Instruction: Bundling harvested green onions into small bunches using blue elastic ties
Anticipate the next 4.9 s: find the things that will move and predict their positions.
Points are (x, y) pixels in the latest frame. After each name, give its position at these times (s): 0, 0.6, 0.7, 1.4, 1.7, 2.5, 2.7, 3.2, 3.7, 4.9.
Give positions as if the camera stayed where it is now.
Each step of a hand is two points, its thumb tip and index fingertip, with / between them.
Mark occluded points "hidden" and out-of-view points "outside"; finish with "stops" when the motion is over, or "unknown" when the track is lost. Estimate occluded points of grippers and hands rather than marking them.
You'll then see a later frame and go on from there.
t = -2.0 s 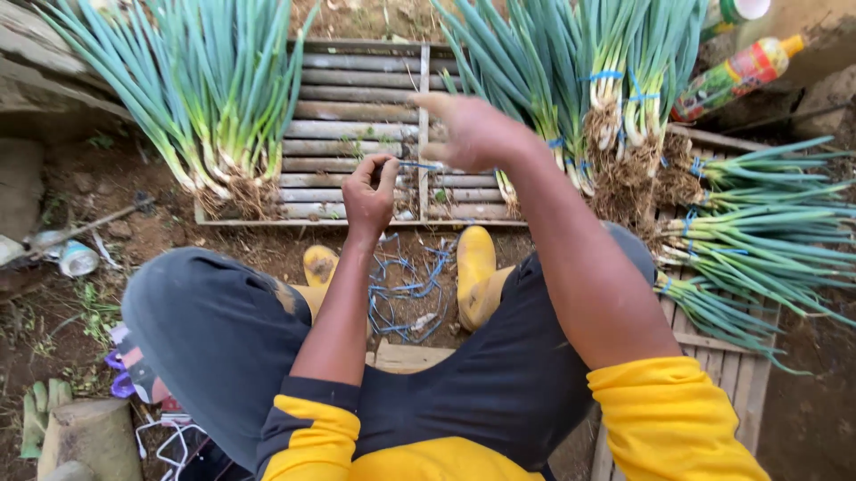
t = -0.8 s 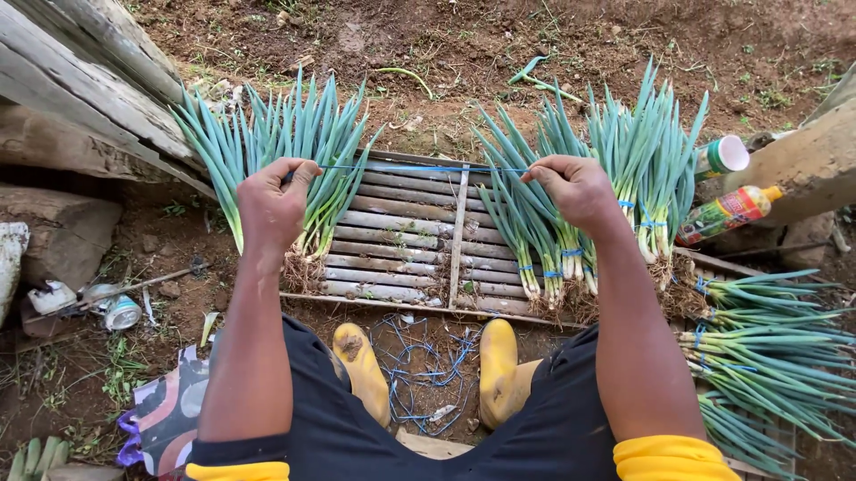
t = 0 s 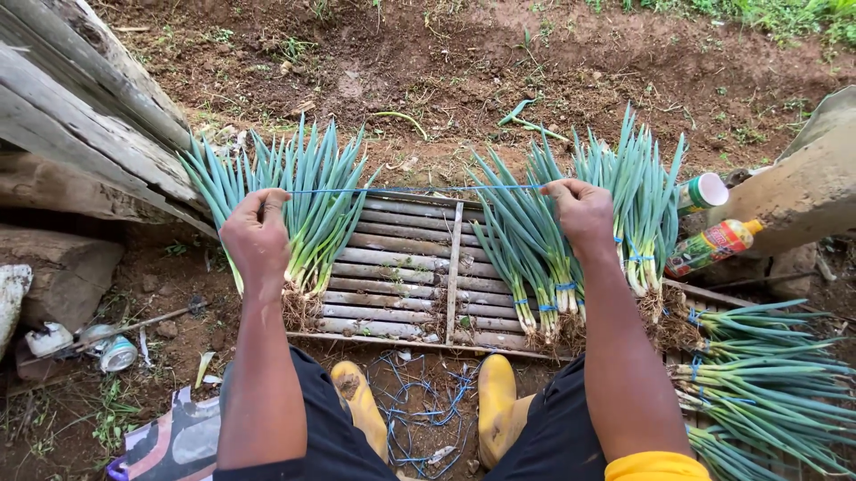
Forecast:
blue tie string: (415, 188) (399, 229) (417, 233) (499, 262) (504, 288) (436, 274) (421, 259) (419, 189) (412, 239) (400, 209)
left hand: (273, 191)/(284, 198) (387, 228)/(387, 229) (416, 245)/(414, 244) (486, 335)/(479, 339) (462, 397)/(453, 401) (419, 283)/(422, 283) (397, 264)/(400, 266) (371, 228)/(369, 219) (389, 226)/(400, 233) (282, 195)/(300, 201)
right hand: (554, 187)/(547, 189) (442, 232)/(427, 243) (441, 227)/(424, 239) (518, 196)/(508, 202) (536, 191)/(525, 196) (444, 261)/(435, 271) (446, 255)/(440, 264) (467, 222)/(460, 228) (447, 248)/(437, 255) (500, 221)/(491, 226)

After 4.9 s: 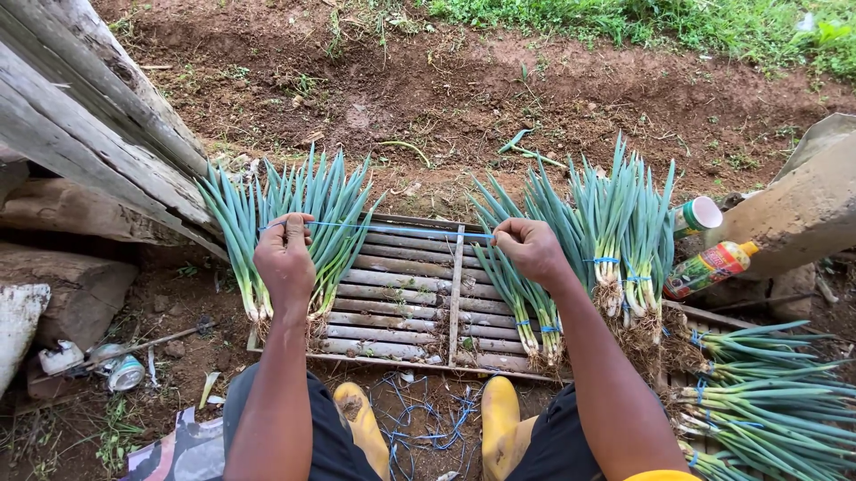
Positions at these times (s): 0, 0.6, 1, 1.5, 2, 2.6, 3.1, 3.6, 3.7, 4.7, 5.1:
blue tie string: (404, 230) (411, 221) (380, 239) (444, 269) (520, 182) (494, 161) (439, 178) (423, 175) (421, 175) (405, 219) (462, 258)
bunch of green onions: (241, 243) (241, 243) (241, 243) (241, 243) (241, 243) (241, 243) (241, 243) (244, 253) (244, 251) (270, 183) (410, 142)
left hand: (294, 217)/(311, 222) (288, 213)/(306, 217) (287, 217)/(303, 218) (444, 277)/(449, 275) (466, 340)/(466, 340) (261, 308)/(256, 304) (263, 308)/(233, 310) (280, 291)/(263, 302) (282, 291)/(258, 302) (329, 239)/(311, 226) (437, 212)/(416, 197)
right hand: (500, 241)/(491, 245) (517, 229)/(508, 229) (528, 220)/(519, 217) (450, 250)/(435, 259) (506, 217)/(499, 222) (488, 213)/(481, 204) (464, 210)/(454, 203) (446, 203)/(438, 198) (444, 203)/(435, 198) (412, 231)/(414, 243) (442, 267)/(444, 240)

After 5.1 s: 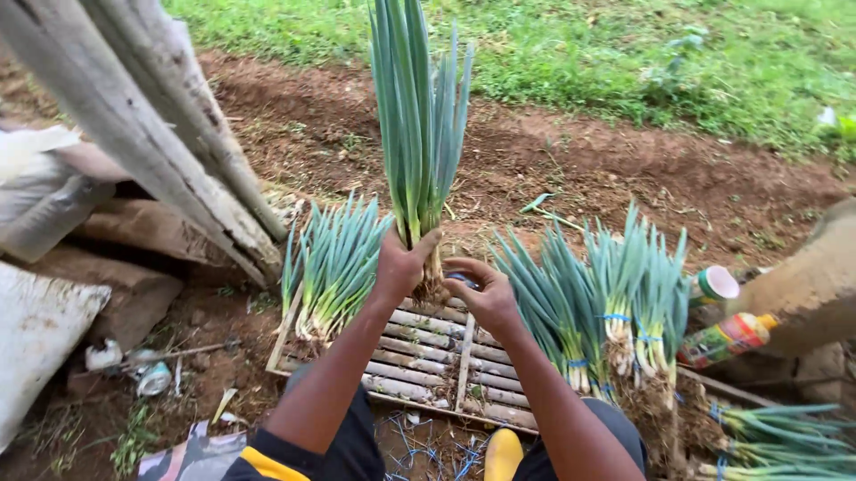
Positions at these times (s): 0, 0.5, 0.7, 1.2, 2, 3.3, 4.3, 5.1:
blue tie string: (461, 278) (479, 274) (484, 271) (484, 263) (476, 267) (535, 200) (471, 275) (464, 265)
bunch of green onions: (417, 174) (441, 197) (454, 194) (452, 200) (462, 204) (424, 195) (456, 215) (418, 201)
left hand: (441, 235)/(424, 222) (459, 248)/(448, 246) (455, 244)/(451, 248) (466, 257)/(453, 247) (466, 282)/(459, 263) (450, 275)/(450, 255) (473, 286)/(468, 281) (455, 260)/(441, 262)
right hand: (443, 284)/(447, 261) (458, 269)/(467, 257) (465, 264)/(464, 260) (465, 259)/(467, 255) (474, 259)/(472, 251) (561, 250)/(558, 231) (467, 282)/(459, 282) (480, 267)/(473, 268)

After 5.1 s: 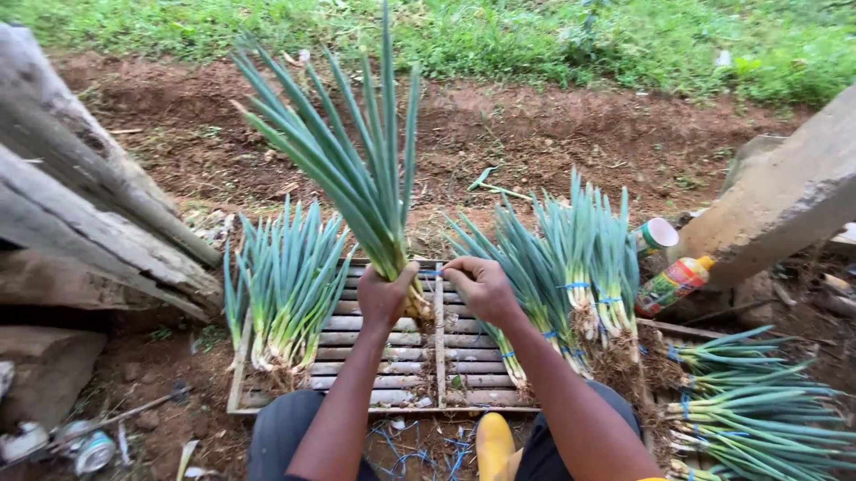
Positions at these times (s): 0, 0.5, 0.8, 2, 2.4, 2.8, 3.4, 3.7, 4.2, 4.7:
blue tie string: (431, 274) (425, 268) (405, 253) (421, 278) (425, 275) (424, 284) (421, 306) (421, 319) (427, 335) (421, 349)
bunch of green onions: (374, 214) (347, 206) (328, 229) (395, 217) (386, 213) (410, 228) (413, 272) (415, 290) (418, 312) (419, 321)
left hand: (420, 269)/(405, 272) (413, 240)/(409, 250) (393, 237)/(398, 251) (429, 273)/(421, 277) (435, 275)/(421, 285) (438, 275)/(406, 295) (420, 296)/(406, 312) (416, 312)/(405, 327) (413, 339)/(405, 349) (408, 359)/(401, 362)
right hand: (447, 275)/(441, 277) (438, 273)/(429, 271) (417, 286)/(405, 281) (433, 268)/(428, 266) (445, 274)/(437, 273) (436, 285)/(430, 285) (428, 307)/(425, 304) (424, 319)/(424, 317) (420, 339)/(419, 336) (422, 346)/(422, 344)

